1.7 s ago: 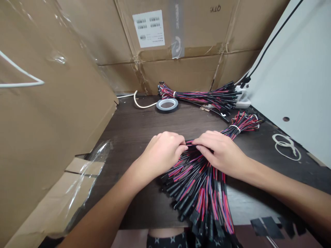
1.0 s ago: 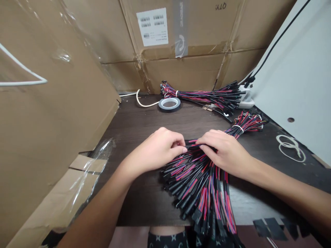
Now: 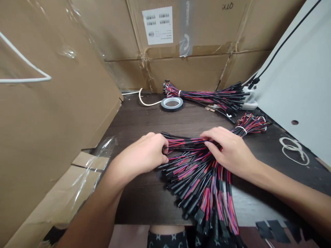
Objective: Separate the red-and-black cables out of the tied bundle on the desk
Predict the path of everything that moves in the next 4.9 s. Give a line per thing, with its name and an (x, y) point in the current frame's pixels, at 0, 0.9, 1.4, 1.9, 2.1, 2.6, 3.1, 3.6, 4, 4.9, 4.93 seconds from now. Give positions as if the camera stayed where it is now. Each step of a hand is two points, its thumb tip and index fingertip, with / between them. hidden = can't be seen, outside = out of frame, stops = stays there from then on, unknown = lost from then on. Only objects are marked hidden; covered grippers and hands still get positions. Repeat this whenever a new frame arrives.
left hand: (163, 159)/(164, 159) (177, 167)/(181, 150) (180, 149)/(178, 147) (191, 159)/(196, 164) (191, 157)/(191, 164) (194, 153)/(194, 158) (190, 137)/(189, 144) (175, 137)/(178, 142) (174, 138)/(174, 144) (171, 150)/(177, 152) (171, 150)/(177, 152)
right hand: (208, 141)/(203, 141) (197, 158)/(191, 158) (198, 156)/(196, 159) (200, 155)/(201, 162) (198, 155)/(196, 157) (201, 153)/(197, 158) (201, 153)/(199, 159) (204, 148)/(200, 150) (204, 149)/(207, 156) (205, 151)/(199, 157) (205, 151)/(199, 157)

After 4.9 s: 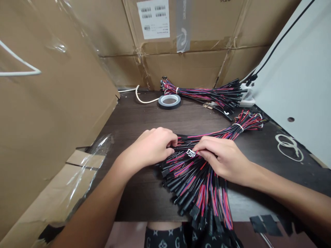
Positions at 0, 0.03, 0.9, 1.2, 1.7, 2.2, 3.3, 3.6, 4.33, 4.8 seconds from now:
left hand: (167, 148)/(173, 150) (167, 147)/(173, 150) (169, 149)/(171, 151) (171, 148)/(171, 151) (168, 148)/(172, 152) (173, 145)/(177, 149) (176, 158)/(174, 158) (178, 149)/(176, 154) (176, 147)/(177, 151) (179, 148)/(178, 153)
right hand: (200, 149)/(195, 155) (200, 149)/(195, 155) (196, 152)/(191, 156) (197, 150)/(193, 155) (195, 154)/(189, 155) (196, 149)/(191, 149) (195, 150)/(191, 153) stops

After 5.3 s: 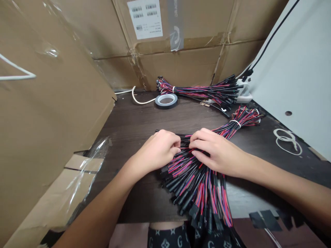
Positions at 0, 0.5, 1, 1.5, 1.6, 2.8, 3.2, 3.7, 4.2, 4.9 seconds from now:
left hand: (177, 148)/(176, 153) (179, 146)/(176, 151) (178, 148)/(176, 152) (171, 135)/(168, 140) (167, 138)/(166, 141) (182, 142)/(180, 147) (183, 143)/(182, 147) (186, 148)/(186, 153) (187, 147)/(185, 152) (188, 145)/(185, 151)
right hand: (193, 150)/(191, 153) (193, 150)/(190, 152) (194, 147)/(190, 148) (196, 142)/(193, 142) (196, 142)/(193, 143) (194, 144)/(190, 144) (195, 145)/(190, 146) (195, 145)/(192, 150) (194, 147)/(194, 150) (196, 145)/(197, 151)

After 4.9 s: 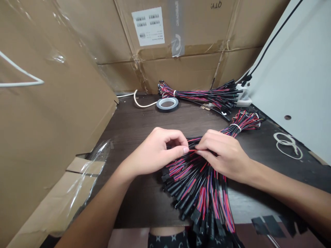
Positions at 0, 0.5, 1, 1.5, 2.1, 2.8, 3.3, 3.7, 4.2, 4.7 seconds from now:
left hand: (190, 148)/(187, 154) (183, 135)/(180, 140) (175, 145)/(174, 148) (178, 148)/(175, 150) (179, 142)/(177, 146) (188, 146)/(181, 153) (188, 148)/(184, 151) (185, 148)/(185, 151) (187, 148)/(187, 155) (187, 150)/(188, 157)
right hand: (198, 148)/(199, 154) (200, 147)/(202, 155) (195, 155)/(194, 157) (196, 153)/(195, 157) (199, 144)/(194, 145) (197, 148)/(195, 153) (196, 148)/(190, 149) (196, 146)/(192, 150) (195, 147)/(193, 152) (196, 147)/(194, 153)

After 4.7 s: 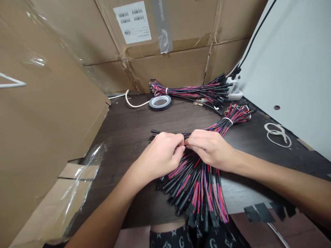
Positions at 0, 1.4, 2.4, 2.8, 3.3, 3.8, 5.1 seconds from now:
left hand: (180, 148)/(180, 154) (180, 145)/(181, 149) (181, 146)/(183, 152) (180, 146)/(183, 152) (180, 147)/(182, 152) (180, 145)/(182, 149) (173, 150)/(180, 155)

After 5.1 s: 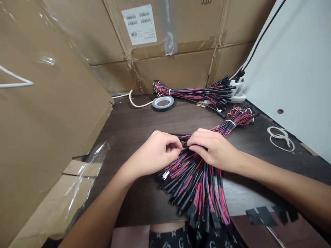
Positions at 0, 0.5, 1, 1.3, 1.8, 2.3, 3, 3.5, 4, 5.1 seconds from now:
left hand: (176, 150)/(183, 155) (177, 150)/(183, 156) (180, 147)/(184, 153) (169, 137)/(173, 141) (169, 146)/(168, 151) (167, 148)/(167, 153) (170, 149)/(173, 146) (170, 145)/(171, 147) (174, 142)/(177, 144) (174, 142)/(177, 145)
right hand: (190, 146)/(188, 149) (188, 148)/(188, 151) (190, 149)/(191, 155) (191, 155)/(192, 160) (189, 156)/(186, 156) (190, 149)/(188, 152) unknown

